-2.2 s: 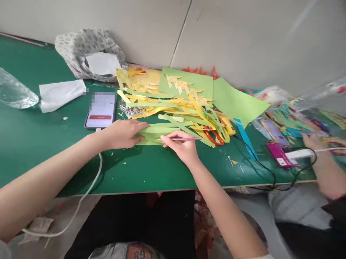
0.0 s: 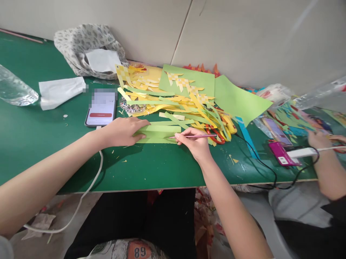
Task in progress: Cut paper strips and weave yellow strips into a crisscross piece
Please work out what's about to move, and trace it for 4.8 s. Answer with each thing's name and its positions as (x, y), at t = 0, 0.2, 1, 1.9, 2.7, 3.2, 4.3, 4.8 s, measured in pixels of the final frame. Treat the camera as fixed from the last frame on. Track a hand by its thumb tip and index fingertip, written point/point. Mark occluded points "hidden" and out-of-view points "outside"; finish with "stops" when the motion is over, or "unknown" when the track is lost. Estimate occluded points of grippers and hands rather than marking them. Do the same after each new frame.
pink craft knife: (194, 136) (195, 136) (201, 136) (206, 136) (182, 126) (188, 124) (188, 127) (201, 120)
creased green paper piece: (154, 134) (154, 134) (154, 134) (154, 134) (153, 116) (152, 125) (143, 143) (143, 144)
narrow green paper strip: hidden hidden hidden hidden hidden (171, 150) (169, 132) (189, 101)
left hand: (143, 134)/(147, 126) (143, 135)/(147, 126) (143, 134)/(147, 125) (143, 135)/(147, 126) (155, 122)/(154, 114) (159, 132)/(156, 123) (153, 121)/(146, 109) (152, 120)/(145, 110)
right hand: (175, 135)/(178, 138) (177, 134)/(180, 138) (184, 135)/(187, 137) (190, 135)/(193, 136) (159, 121)/(170, 117) (170, 117)/(183, 111) (167, 120)/(178, 118) (187, 111)/(202, 109)

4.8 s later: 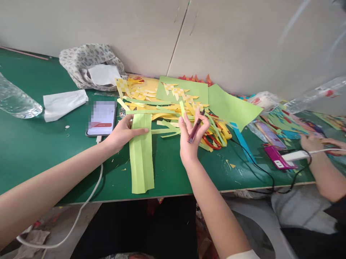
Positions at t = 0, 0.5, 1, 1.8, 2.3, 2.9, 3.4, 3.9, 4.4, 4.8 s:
pink craft knife: (196, 128) (176, 140) (181, 134) (192, 132) (190, 133) (194, 136) (211, 136) (218, 137) (179, 138) (180, 137)
creased green paper piece: (142, 152) (148, 147) (147, 138) (151, 136) (152, 124) (159, 132) (167, 133) (170, 141) stops
narrow green paper strip: (183, 112) (180, 122) stops
left hand: (150, 129)/(143, 119) (150, 127)/(144, 113) (146, 124)/(144, 114) (151, 135)/(153, 118) (144, 127)/(148, 121) (148, 135)/(155, 130) (149, 138)/(151, 131) (148, 138)/(148, 137) (145, 140)/(146, 129) (142, 142)/(138, 134)
right hand: (182, 120)/(196, 118) (157, 132)/(167, 128) (170, 124)/(177, 123) (180, 123)/(191, 123) (182, 125)/(185, 124) (178, 128)/(188, 127) (197, 124)/(206, 126) (217, 125)/(216, 122) (168, 130)/(161, 137) (163, 138)/(166, 138)

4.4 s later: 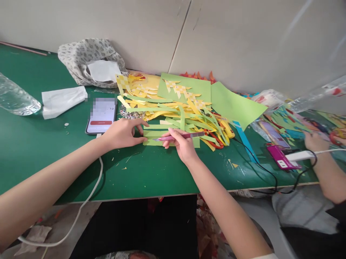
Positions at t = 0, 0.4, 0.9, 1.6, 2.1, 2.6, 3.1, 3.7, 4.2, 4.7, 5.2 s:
pink craft knife: (181, 137) (182, 135) (178, 138) (175, 138) (174, 138) (176, 137) stops
left hand: (146, 139)/(147, 128) (143, 141)/(139, 132) (144, 143)/(141, 134) (145, 142)/(141, 134) (145, 142)/(141, 135) (145, 143)/(141, 134) stops
right hand: (170, 128)/(163, 136) (165, 136)/(167, 137) (156, 140)/(163, 140) (155, 140)/(163, 141) (154, 141)/(162, 142) (155, 140)/(163, 141) (154, 141)/(161, 142) (154, 140)/(163, 142) (157, 138)/(165, 141) (157, 139)/(165, 141) (155, 141)/(163, 142)

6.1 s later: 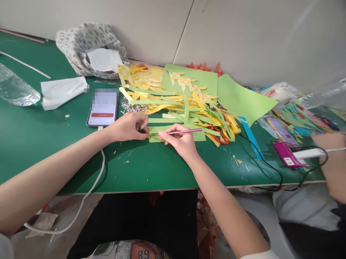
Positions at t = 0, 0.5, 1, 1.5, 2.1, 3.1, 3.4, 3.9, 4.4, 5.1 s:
pink craft knife: (180, 132) (186, 132) (189, 131) (198, 131) (192, 139) (188, 142) (188, 141) (182, 141) (178, 142) (187, 135)
creased green paper piece: (177, 134) (177, 134) (176, 134) (175, 133) (167, 134) (165, 131) (164, 130) (163, 130) (162, 132) (165, 123)
left hand: (146, 135)/(139, 129) (146, 136)/(138, 128) (147, 136)/(139, 129) (147, 136)/(138, 128) (141, 127)/(135, 125) (153, 135)/(157, 123) (155, 135)/(157, 124) (153, 128)/(154, 131) (154, 129)/(155, 130) (147, 120)/(149, 121)
right hand: (159, 134)/(166, 136) (165, 131)/(172, 135) (166, 132)/(173, 135) (176, 132)/(182, 135) (173, 136)/(176, 133) (176, 130)/(178, 135) (176, 129)/(178, 135) (168, 133)/(175, 135) (172, 132)/(171, 139) (176, 130)/(180, 130)

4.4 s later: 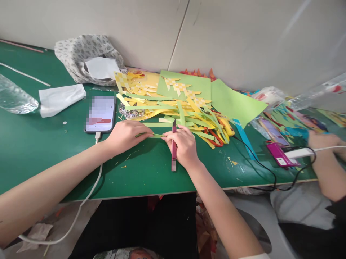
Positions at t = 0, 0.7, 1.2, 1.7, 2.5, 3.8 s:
pink craft knife: (174, 145) (182, 138) (189, 136) (170, 148) (201, 134) (180, 138)
creased green paper piece: (158, 136) (161, 127) (161, 125) (159, 136) (159, 125) (157, 138)
left hand: (151, 133)/(152, 135) (144, 125)/(145, 126) (143, 124)/(145, 126) (153, 136)/(154, 137) (145, 124)/(144, 124) (143, 138)/(149, 138)
right hand: (168, 137)/(167, 143) (172, 134)/(176, 134) (186, 128)/(186, 131) (166, 138)/(162, 145) (197, 126)/(202, 125) (165, 137)/(165, 139)

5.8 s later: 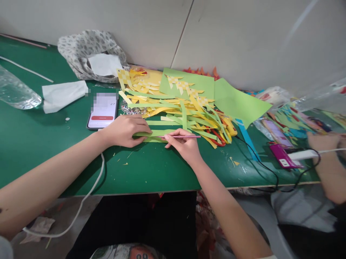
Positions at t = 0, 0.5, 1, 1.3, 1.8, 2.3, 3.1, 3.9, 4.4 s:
pink craft knife: (180, 137) (180, 137) (185, 136) (183, 137) (192, 136) (187, 137) (195, 136) (181, 136) (179, 136)
right hand: (165, 136)/(168, 138) (166, 136)/(169, 138) (169, 135)/(173, 137) (169, 136)/(172, 138) (175, 134)/(179, 137) (173, 136)/(176, 137) (178, 133)/(181, 136) (168, 136)/(170, 136) (166, 136)/(168, 137)

